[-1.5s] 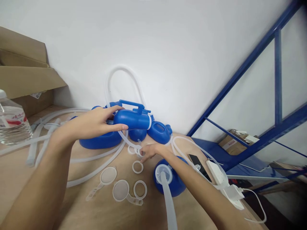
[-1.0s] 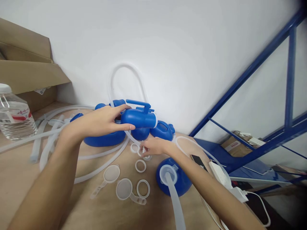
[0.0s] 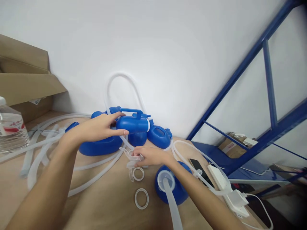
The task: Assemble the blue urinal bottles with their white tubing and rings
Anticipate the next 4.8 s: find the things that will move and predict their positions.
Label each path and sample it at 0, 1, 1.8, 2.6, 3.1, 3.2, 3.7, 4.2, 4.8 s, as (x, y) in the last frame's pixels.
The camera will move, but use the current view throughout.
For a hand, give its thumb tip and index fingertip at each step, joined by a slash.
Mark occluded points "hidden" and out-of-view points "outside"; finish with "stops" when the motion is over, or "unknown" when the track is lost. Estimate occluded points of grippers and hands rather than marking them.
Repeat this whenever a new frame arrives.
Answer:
small blue urinal receiver with handle: (132, 124) (156, 138) (162, 145) (164, 144) (160, 143) (160, 143) (159, 142) (157, 140) (156, 140)
translucent cap with strap: (134, 157) (179, 138) (185, 145) (190, 141) (185, 142) (184, 142) (182, 139) (177, 139) (173, 140)
translucent cap with strap: (131, 165) (128, 176) stops
left hand: (129, 131)/(127, 118) (162, 153)/(160, 128) (158, 155)/(167, 140) (167, 154)/(170, 132) (166, 152)/(167, 132) (166, 152)/(166, 132) (165, 150)/(165, 131) (162, 148)/(160, 130) (160, 146)/(159, 131)
right hand: (135, 168)/(135, 161) (182, 131)/(177, 133) (177, 130)/(166, 136) (178, 142)/(182, 118) (171, 133)/(171, 133) (171, 132)/(172, 135) (167, 133)/(171, 135) (170, 131)/(170, 133) (172, 133)/(164, 124)

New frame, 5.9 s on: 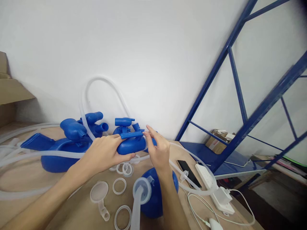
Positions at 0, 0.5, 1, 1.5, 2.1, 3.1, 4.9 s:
small blue urinal receiver with handle: (131, 144) (130, 145) (130, 144) (135, 152) (133, 161) (154, 157) (253, 140)
translucent cap with strap: (146, 143) (145, 142) (144, 140) hidden hidden (166, 147) (267, 154)
large blue urinal bottle: (156, 193) (156, 193) (156, 193) (156, 193) (156, 193) (155, 190) (208, 133)
white tube with connector cap: (136, 211) (136, 211) (136, 211) (136, 211) (136, 211) (123, 222) (137, 127)
left hand: (132, 150)/(133, 135) (130, 150)/(130, 138) (130, 149)/(132, 133) (134, 159)/(135, 145) (130, 167)/(141, 143) (141, 167)/(144, 138) unknown
right hand: (147, 133)/(143, 127) (142, 134)/(136, 131) (142, 134)/(140, 129) (149, 142)/(151, 139) (146, 159)/(151, 152) (166, 192)/(168, 166) (225, 139)/(218, 136)

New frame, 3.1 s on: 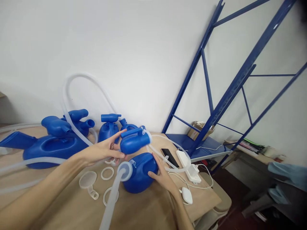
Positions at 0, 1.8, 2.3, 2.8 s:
small blue urinal receiver with handle: (134, 142) (213, 125) (196, 156) (196, 156)
translucent cap with strap: (148, 136) (222, 135) (204, 163) (204, 163)
large blue urinal bottle: (141, 173) (185, 123) (165, 140) (157, 138)
white tube with connector cap: (112, 200) (123, 122) (150, 112) (150, 116)
right hand: (148, 171)/(151, 152) (195, 126)/(190, 124) (169, 138)/(172, 139) (158, 136)/(164, 134)

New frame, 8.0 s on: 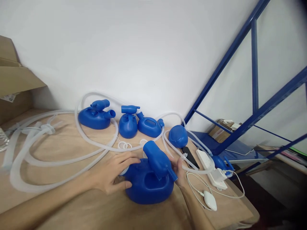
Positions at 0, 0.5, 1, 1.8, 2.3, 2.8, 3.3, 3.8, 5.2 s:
large blue urinal bottle: (149, 183) (142, 183) (142, 183) (142, 183) (142, 183) (142, 183) (142, 183) (142, 183) (149, 185)
small blue urinal receiver with handle: (158, 160) (154, 156) (146, 150) (94, 142) (98, 150) (114, 126) (115, 130) (113, 134) (153, 143)
large white ring: (123, 170) hidden hidden (118, 163) stops
small white ring: hidden hidden hidden (126, 122) (122, 126) (141, 125) (143, 128) (141, 134) (156, 127)
left hand: (131, 180)/(140, 163) (141, 162)/(144, 140) (135, 164)/(138, 135) (110, 130)/(109, 109) (109, 145)/(114, 110) (117, 131)/(117, 117) (118, 140)/(120, 120) (120, 147)/(121, 123) (150, 155)/(146, 134)
right hand: (179, 159)/(157, 155) (156, 159)/(150, 147) (149, 156)/(149, 140) (130, 134)/(129, 117) (115, 152)/(118, 129) (129, 134)/(136, 116) (141, 133)/(140, 112) (124, 145)/(138, 114) (155, 172)/(155, 160)

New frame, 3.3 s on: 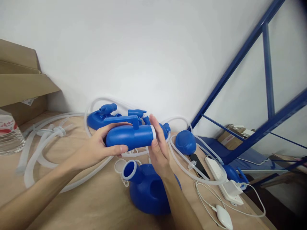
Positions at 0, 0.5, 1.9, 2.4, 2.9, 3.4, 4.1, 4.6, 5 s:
large blue urinal bottle: (151, 190) (151, 190) (157, 194) (162, 196) (165, 193) (156, 186) (157, 188) (158, 188) (158, 192)
small blue urinal receiver with handle: (130, 137) (128, 142) (162, 150) (166, 167) (169, 170) stops
small white ring: (153, 134) (152, 140) (165, 133) hidden hidden hidden hidden hidden hidden
white tube with connector cap: (66, 188) (66, 188) (66, 188) (66, 188) (54, 195) (45, 200) (70, 173) (83, 181) (108, 221)
left hand: (129, 146)/(130, 125) (131, 153)/(131, 128) (158, 162)/(155, 140) (165, 184)/(159, 164) unknown
right hand: (152, 140)/(151, 118) (135, 151)/(148, 120) (164, 180)/(163, 166) (168, 176)/(166, 168) (178, 180)/(174, 170) (170, 172)/(167, 165) (169, 172)/(166, 166) (170, 174)/(166, 169) (171, 179)/(168, 176)

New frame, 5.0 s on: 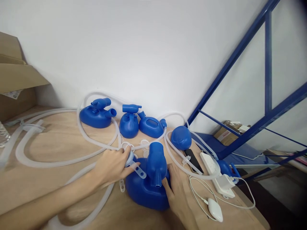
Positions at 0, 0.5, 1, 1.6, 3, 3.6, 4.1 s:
large blue urinal bottle: (148, 187) (146, 190) (145, 190) (145, 191) (145, 191) (145, 191) (142, 192)
white tube with connector cap: (89, 219) (95, 224) (82, 206) (91, 218) (103, 219) (106, 219) (89, 224)
left hand: (137, 161)/(128, 151) (136, 155)/(125, 150) (133, 163)/(132, 155) (137, 173)/(139, 169) (140, 165)/(136, 166) (135, 165)/(136, 164) (130, 166)/(131, 168)

